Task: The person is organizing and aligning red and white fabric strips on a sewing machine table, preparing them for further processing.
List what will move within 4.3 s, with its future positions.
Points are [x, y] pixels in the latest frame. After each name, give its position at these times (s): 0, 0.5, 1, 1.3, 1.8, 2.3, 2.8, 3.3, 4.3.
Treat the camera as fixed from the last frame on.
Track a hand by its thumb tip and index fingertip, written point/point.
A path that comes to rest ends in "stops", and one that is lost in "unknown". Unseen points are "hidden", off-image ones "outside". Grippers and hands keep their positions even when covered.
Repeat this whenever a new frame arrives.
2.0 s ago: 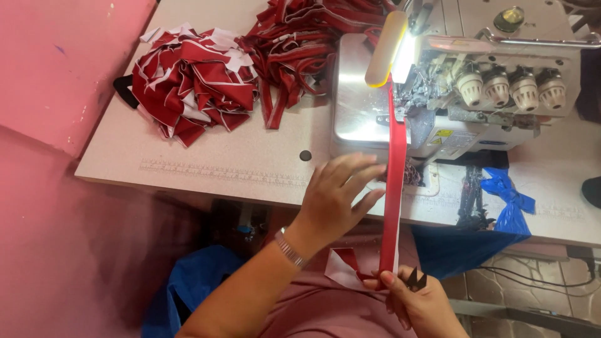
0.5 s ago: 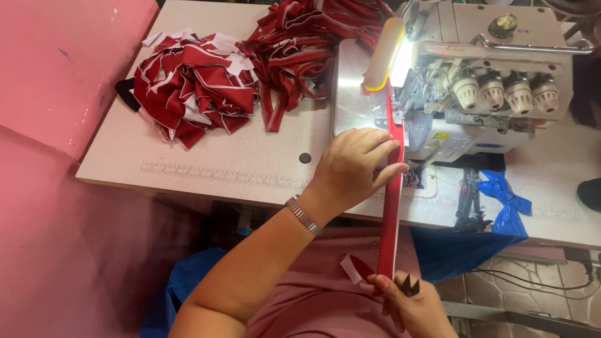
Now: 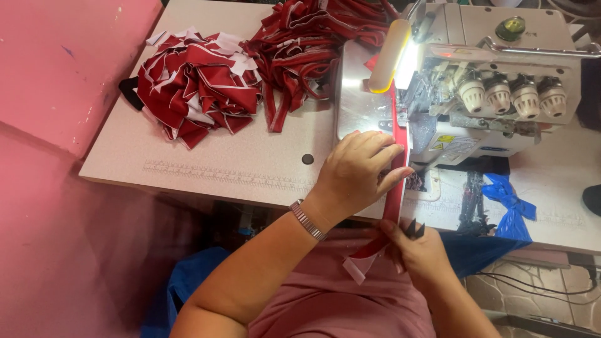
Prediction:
red and white fabric strip: [396, 192] [397, 173] [398, 185] [396, 184] [398, 149] [397, 171] [402, 170] [402, 148] [392, 107]
black thread snips: [413, 230] [414, 229] [418, 269] [417, 245] [418, 203] [424, 250] [425, 270] [422, 246] [424, 190]
left hand: [411, 169]/[394, 155] [374, 179]/[374, 169] [398, 168]/[396, 148] [406, 166]/[394, 153] [390, 171]/[390, 156] [388, 232]/[373, 218] [400, 178]/[397, 160] [413, 167]/[395, 157] [411, 159]/[398, 137]
right hand: [382, 220]/[379, 239] [381, 223]/[384, 234] [386, 257]/[386, 269] [383, 235]/[389, 251] [384, 193]/[386, 209] [384, 250]/[397, 242] [391, 260]/[386, 271] [389, 236]/[387, 242] [390, 184]/[390, 192]

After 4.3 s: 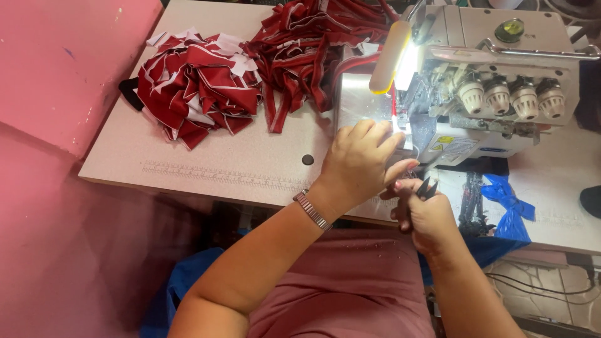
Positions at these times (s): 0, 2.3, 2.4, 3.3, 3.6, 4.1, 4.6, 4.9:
red and white fabric strip: [394, 108] [353, 62] stops
red and white fabric strip: hidden [412, 267] [369, 274] [386, 240] [381, 232] [383, 215] [394, 200] [401, 194]
black thread snips: [425, 191] [541, 301] [468, 265] [430, 259] [436, 256] [438, 249] [425, 241] [424, 242]
left hand: [413, 159]/[400, 138] [298, 193]/[281, 181] [333, 218]/[335, 196] [325, 219]/[327, 212] [322, 210]/[326, 199] [338, 169]/[337, 145] [389, 135]/[395, 118] [399, 133]/[403, 124]
right hand: [391, 185]/[391, 193] [532, 309]/[545, 280] [436, 290]/[422, 226] [401, 258]/[399, 247] [408, 245]/[394, 241] [401, 233]/[391, 240] [390, 231]/[402, 221] [401, 226]/[388, 225]

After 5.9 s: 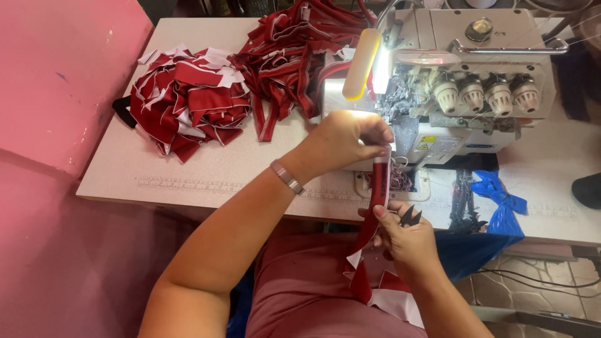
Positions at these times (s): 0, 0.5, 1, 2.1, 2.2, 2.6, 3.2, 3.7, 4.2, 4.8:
red and white fabric strip: [376, 207] [376, 206] [375, 202] [374, 199] [376, 207] [386, 220] [379, 202] [379, 204] [381, 206] [383, 208]
black thread snips: [409, 218] [410, 214] [410, 207] [404, 244] [405, 259] [415, 283] [403, 244] [400, 253] [414, 267] [410, 262]
left hand: [384, 155]/[387, 143] [384, 149]/[383, 136] [381, 140]/[379, 136] [371, 218]/[361, 190] [375, 238]/[365, 208] [383, 192]/[377, 165] [392, 169]/[373, 157] [367, 201]/[358, 191] [383, 253]/[364, 234] [396, 172]/[378, 159]
right hand: [378, 208]/[378, 205] [377, 200]/[373, 204] [379, 193]/[375, 199] [371, 237]/[366, 236] [372, 252]/[367, 253] [379, 278]/[385, 287] [373, 236]/[371, 243] [370, 247]/[369, 246] [375, 267]/[379, 260] [378, 252]/[380, 262]

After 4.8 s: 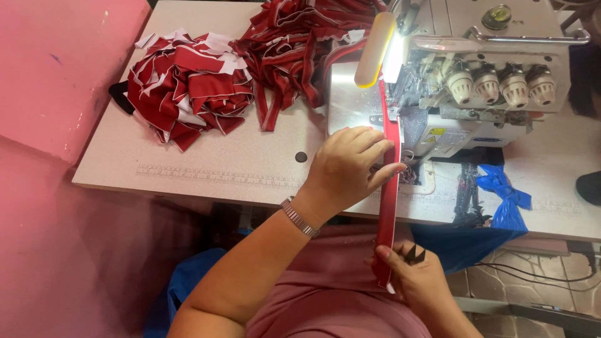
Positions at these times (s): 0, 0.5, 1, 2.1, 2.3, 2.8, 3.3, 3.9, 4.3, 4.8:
red and white fabric strip: [388, 202] [379, 207] [382, 196] [388, 195] [387, 190] [386, 170] [385, 183] [390, 175] [388, 184] [388, 158]
black thread snips: [413, 256] [412, 191] [403, 292] [413, 253] [413, 226] [405, 210] [410, 231] [416, 256] [410, 255] [410, 210]
left hand: [405, 165]/[386, 151] [395, 164]/[385, 146] [379, 269]/[369, 236] [404, 166]/[384, 153] [406, 166]/[381, 156] [377, 172]/[374, 154] [378, 255]/[383, 257] [385, 212]/[358, 208] [397, 157]/[384, 151] [389, 158]/[386, 146]
right hand: [381, 246]/[383, 256] [379, 183]/[378, 194] [368, 287]/[369, 292] [377, 246]/[378, 257] [378, 220]/[382, 222] [363, 208]/[367, 219] [368, 298]/[384, 306] [379, 250]/[376, 254] [377, 247]/[379, 257] [372, 199]/[374, 209]

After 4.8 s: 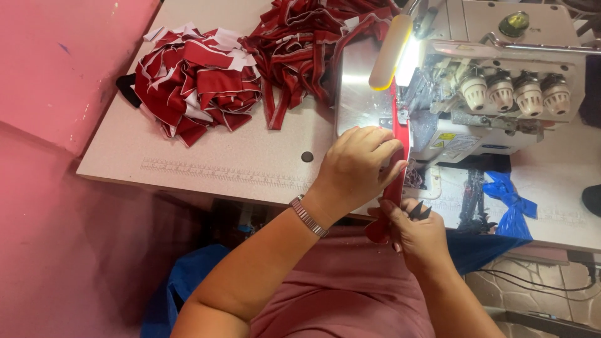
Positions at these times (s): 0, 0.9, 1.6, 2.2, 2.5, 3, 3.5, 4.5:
red and white fabric strip: [399, 160] [398, 156] [400, 141] [399, 139] [402, 135] [401, 123] [394, 102] [372, 35]
black thread snips: [419, 212] [420, 212] [435, 209] [431, 187] [432, 203] [434, 176] [432, 202] [422, 230]
left hand: [401, 160]/[398, 147] [396, 161]/[396, 148] [392, 170]/[365, 173] [398, 194]/[376, 187] [405, 165]/[404, 145] [408, 156]/[395, 143] [393, 151]/[386, 125] [273, 99]/[273, 89]
right hand: [381, 200]/[382, 210] [381, 202]/[387, 211] [403, 191]/[400, 194] [400, 175]/[396, 188] [395, 185]/[391, 198] [406, 167]/[400, 180] [404, 187]/[395, 189] [394, 217]/[395, 202]

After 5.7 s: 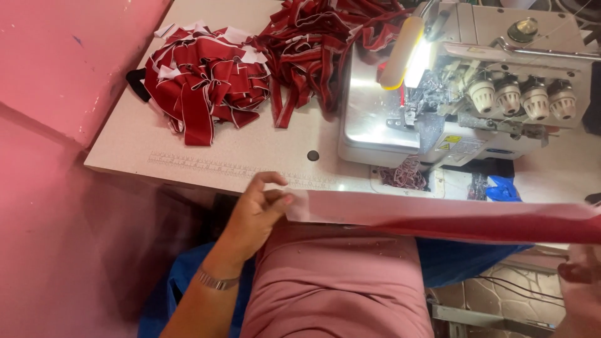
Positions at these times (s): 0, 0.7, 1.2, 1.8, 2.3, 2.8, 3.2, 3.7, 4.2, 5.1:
red and white fabric strip: [451, 218] [387, 235] [365, 238] [374, 196] [396, 186] [403, 185] stops
black thread snips: hidden [455, 264] [415, 243] [410, 226] [421, 220] [430, 213] [425, 211] [413, 229] [415, 226] [418, 225]
left hand: [291, 200]/[285, 186] [310, 203]/[352, 187] [355, 202]/[355, 199] [357, 145]/[357, 130] [399, 125]/[401, 125] [408, 139]/[399, 131] [411, 141]/[400, 138] [407, 146]/[401, 140] stops
right hand: [585, 231]/[600, 203] [417, 274]/[418, 230] [370, 270]/[384, 194] [370, 216]/[369, 212] [395, 205]/[386, 205] [404, 196]/[396, 206] [394, 198]/[391, 196] [383, 215]/[384, 236] [387, 212]/[383, 225] [390, 211]/[390, 226]

